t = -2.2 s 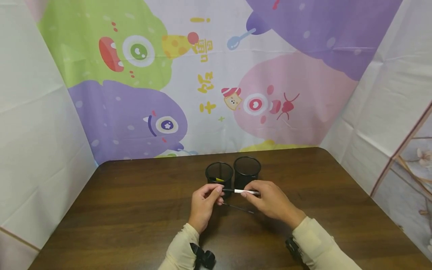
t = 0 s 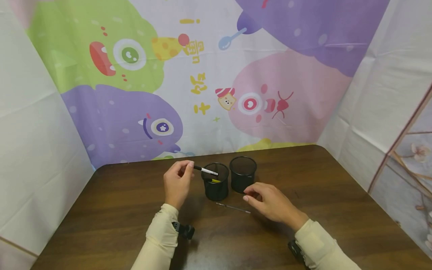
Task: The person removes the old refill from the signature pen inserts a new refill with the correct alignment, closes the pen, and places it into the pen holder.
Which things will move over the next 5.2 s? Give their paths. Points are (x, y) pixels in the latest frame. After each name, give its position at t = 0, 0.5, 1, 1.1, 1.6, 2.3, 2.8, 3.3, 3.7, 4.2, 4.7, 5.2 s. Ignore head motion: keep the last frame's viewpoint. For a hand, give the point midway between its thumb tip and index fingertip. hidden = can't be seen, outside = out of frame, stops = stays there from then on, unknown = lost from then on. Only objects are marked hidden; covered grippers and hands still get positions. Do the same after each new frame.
white signature pen with black cap: (205, 170) (210, 175) (209, 179) stops
thin pen refill: (234, 208) (234, 208) (234, 208) (234, 208) (234, 208) hidden hidden hidden hidden (213, 179) (211, 180) hidden
left hand: (192, 162) (199, 164) (203, 166) (203, 166) (201, 167) (193, 173) (191, 175) (192, 173) (192, 174) (192, 174) (191, 172) (188, 175)
right hand: (241, 192) (241, 195) (240, 196) (239, 197) (227, 202) (216, 201) (217, 202) (214, 200) (212, 185) (217, 174) (216, 175) (214, 176)

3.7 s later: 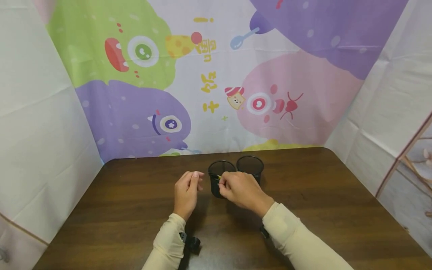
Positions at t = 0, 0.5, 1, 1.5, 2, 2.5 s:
right hand: (220, 183) (224, 173) (224, 174) (221, 175) (222, 172) (221, 170)

